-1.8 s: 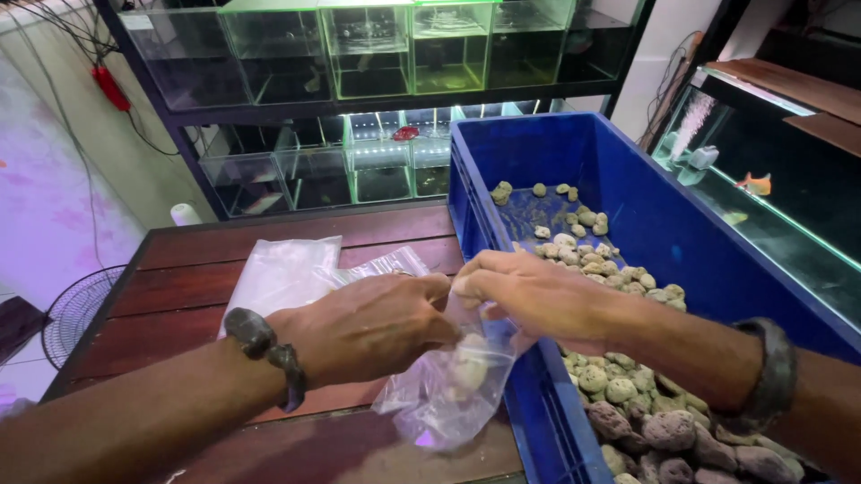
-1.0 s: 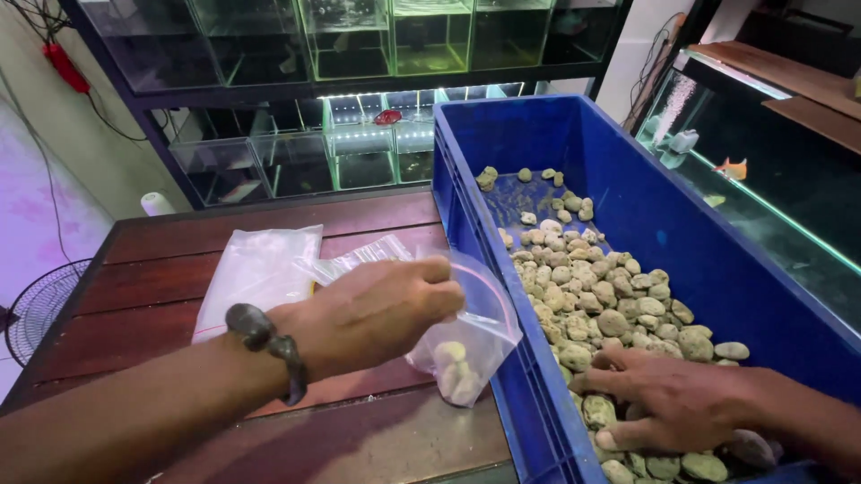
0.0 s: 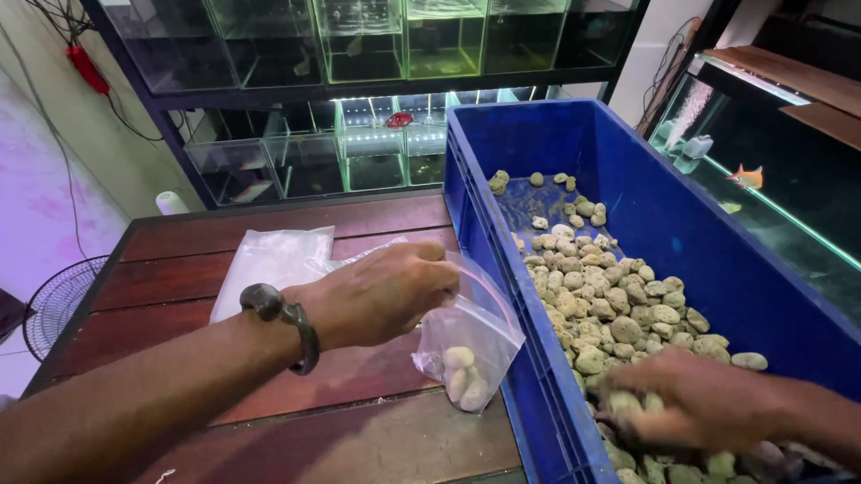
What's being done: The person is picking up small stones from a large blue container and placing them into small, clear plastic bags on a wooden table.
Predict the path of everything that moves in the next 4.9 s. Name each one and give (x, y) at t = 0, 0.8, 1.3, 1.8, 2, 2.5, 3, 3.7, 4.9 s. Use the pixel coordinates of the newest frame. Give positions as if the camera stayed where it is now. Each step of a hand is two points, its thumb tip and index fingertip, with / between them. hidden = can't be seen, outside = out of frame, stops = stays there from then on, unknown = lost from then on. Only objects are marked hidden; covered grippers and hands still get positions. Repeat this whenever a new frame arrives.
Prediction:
handful of small stones: (630, 406) (527, 291) (472, 258) (462, 346) hidden hidden hidden hidden hidden
left hand: (450, 295)/(435, 309) (457, 306)/(453, 311) (452, 303)/(453, 304) (430, 308)/(430, 315) (436, 310)/(434, 314) (452, 306)/(435, 314) (451, 309)/(434, 319) (449, 309)/(430, 322) (453, 311)/(446, 319)
right hand: (619, 412)/(595, 405) (478, 243)/(492, 268) (434, 204)/(444, 237) (465, 201)/(461, 244) (569, 279)/(567, 286) (558, 415)/(534, 354) (556, 414)/(528, 361) (558, 427)/(526, 399) (474, 244)/(488, 270)

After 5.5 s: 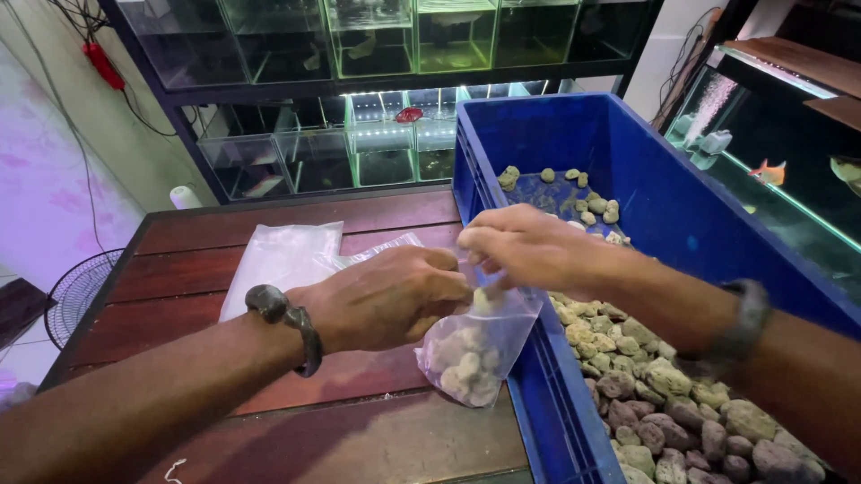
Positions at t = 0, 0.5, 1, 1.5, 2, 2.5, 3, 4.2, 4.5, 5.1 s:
clear zip bag: (479, 336) (478, 328) (481, 330) (478, 330) (480, 330) (486, 335) (482, 338) (363, 346) (366, 341) (375, 363)
handful of small stones: hidden hidden hidden (613, 409) (609, 382) (515, 187) (488, 343) hidden hidden hidden
left hand: (456, 307)/(447, 313) (451, 307)/(442, 316) (464, 310)/(474, 314) (459, 306)/(449, 317) (462, 310)/(453, 322) (455, 317)/(447, 323) (458, 317)/(448, 325) (322, 307)/(316, 303) (317, 316)/(307, 271) (341, 324)/(349, 321)
right hand: (461, 237)/(451, 259) (607, 419)/(563, 367) (596, 432)/(548, 393) (602, 432)/(607, 423) (605, 392)/(613, 395) (485, 182)/(487, 186) (496, 261)/(499, 297) (375, 116)/(415, 149) (406, 319)/(441, 265) (398, 320)/(402, 306)

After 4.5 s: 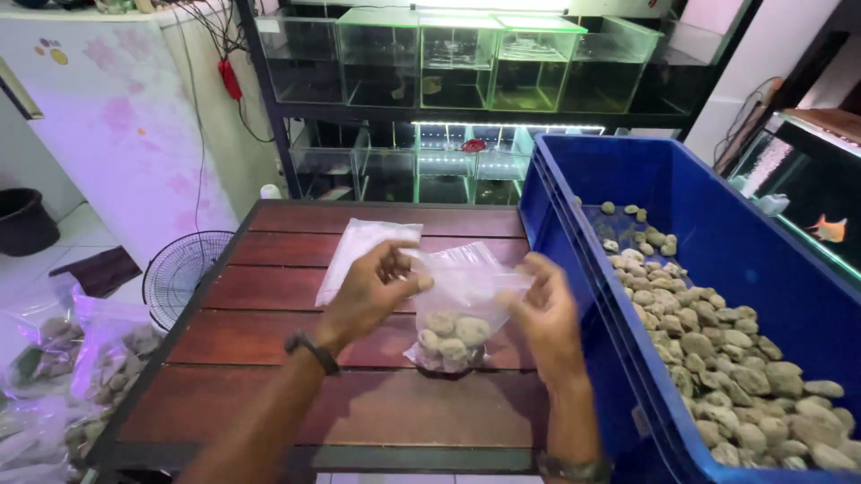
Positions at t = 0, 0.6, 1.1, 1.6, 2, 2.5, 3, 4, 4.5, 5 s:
clear zip bag: (460, 312) (467, 330) (467, 331) (467, 331) (464, 331) (463, 331) (465, 332) (467, 332) (469, 329) (490, 308)
left hand: (426, 284)/(419, 249) (443, 293)/(447, 294) (458, 296)/(460, 299) (466, 296)/(468, 301) (470, 300)/(472, 301) (452, 298)/(453, 300) (448, 301)/(450, 300) (475, 293)/(471, 291) (461, 287)/(460, 286) (424, 291)/(403, 277)
right hand: (499, 297)/(527, 259) (491, 297)/(492, 288) (489, 301)/(488, 302) (492, 301)/(497, 281) (473, 305)/(474, 299) (480, 301)/(482, 297) (469, 301)/(473, 299) (488, 290)/(493, 294) (511, 291)/(516, 298) (513, 290)/(496, 290)

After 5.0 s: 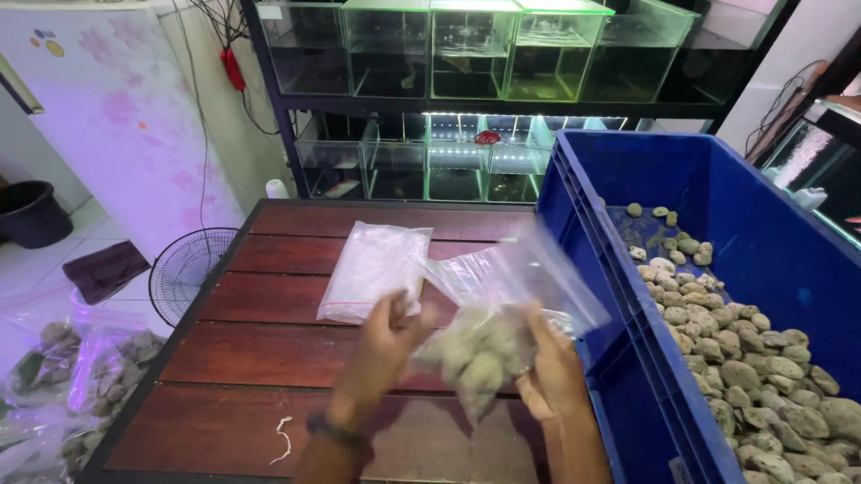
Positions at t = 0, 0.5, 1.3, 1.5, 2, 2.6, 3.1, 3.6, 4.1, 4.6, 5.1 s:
clear zip bag: (504, 327) (484, 337) (148, 335) (11, 293) (6, 324) (73, 344) stops
clear zip bag: (464, 276) (464, 276) (464, 276) (464, 276) (464, 276) (464, 276) (464, 276) (471, 286) (461, 346) (470, 362) (448, 393)
left hand: (431, 313)/(409, 291) (437, 354)/(431, 336) (8, 391)/(36, 368) outside outside (36, 367)/(12, 368) (312, 310)/(324, 304) (443, 326)/(446, 324) (475, 378)/(467, 362) (466, 399)/(471, 401) (495, 422)/(492, 432)
right hand: (529, 307)/(511, 307) (540, 318)/(497, 299) (167, 283)/(157, 287) outside/(8, 269) (14, 284)/(13, 285) (100, 294)/(101, 288) (455, 246)/(465, 240) (507, 290)/(508, 289) (478, 398)/(472, 394) (489, 405)/(480, 389) (485, 448)/(484, 415)

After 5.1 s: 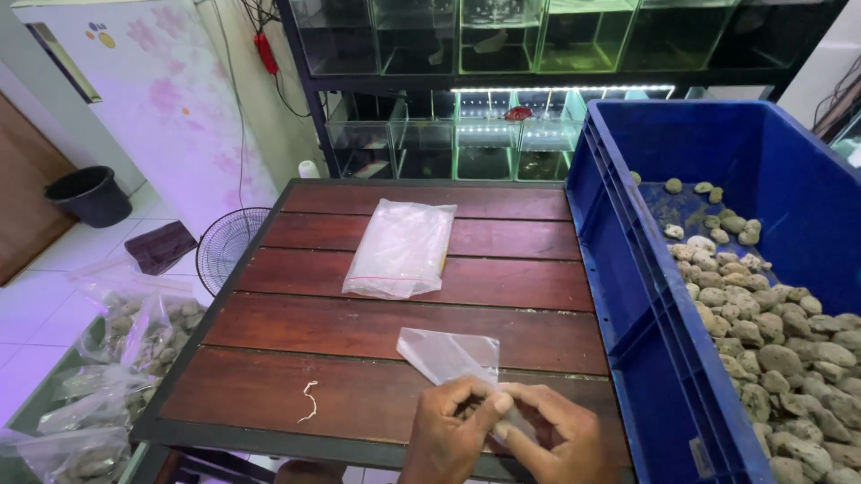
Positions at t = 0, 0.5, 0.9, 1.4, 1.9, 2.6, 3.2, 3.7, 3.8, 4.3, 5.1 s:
clear zip bag: (460, 368) (442, 360) (459, 364) (477, 369) (442, 363) (540, 404) (549, 358) (581, 335) (592, 337) (603, 324) (601, 316)
handful of small stones: hidden hidden hidden hidden hidden hidden hidden hidden (753, 339) (747, 347) (751, 318)
left hand: (505, 399)/(502, 408) (506, 400)/(480, 420) (503, 404)/(499, 419) (502, 409)/(493, 425) (475, 394)/(464, 413) (512, 453)/(564, 429) (510, 401)/(503, 411) (569, 356)/(527, 378) (575, 356)/(553, 374) (561, 331)/(579, 333) (555, 305)/(572, 328)
right hand: (494, 423)/(495, 391) (508, 402)/(500, 393) (517, 407)/(504, 405) (564, 366)/(552, 359) (504, 389)/(506, 395) (582, 455)/(575, 395) (734, 334)/(715, 303) (720, 358)/(748, 345) (721, 355)/(729, 330) (726, 351)/(733, 355) (736, 325)/(732, 330)

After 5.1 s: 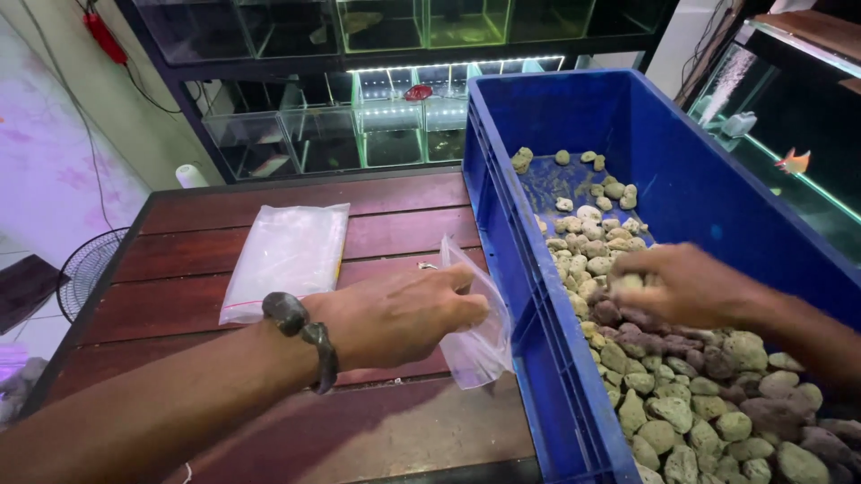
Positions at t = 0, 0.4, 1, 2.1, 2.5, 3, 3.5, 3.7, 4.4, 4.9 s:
clear zip bag: (476, 320) (488, 330) (465, 347) (460, 335) (430, 295) (435, 320) (428, 317) (425, 319) (425, 321) (432, 324)
handful of small stones: (628, 286) (525, 321) (471, 286) (458, 325) (412, 336) (423, 354) (419, 353) (416, 356) (418, 357) (426, 357)
left hand: (437, 310)/(457, 332) (447, 325)/(445, 343) (441, 332)/(449, 346) (437, 314)/(447, 323) (405, 282)/(428, 272) (416, 299)/(419, 304) (411, 298)/(418, 291) (403, 294)/(407, 291) (405, 295)/(415, 289) (407, 302)/(412, 302)
right hand: (616, 295)/(614, 299) (528, 353)/(507, 351) (463, 289)/(480, 302) (422, 230)/(428, 252) (538, 124)/(528, 180) (571, 360)/(542, 312) (569, 357)/(540, 316) (568, 361)/(543, 326) (558, 352)/(551, 331) (576, 316)/(557, 304)

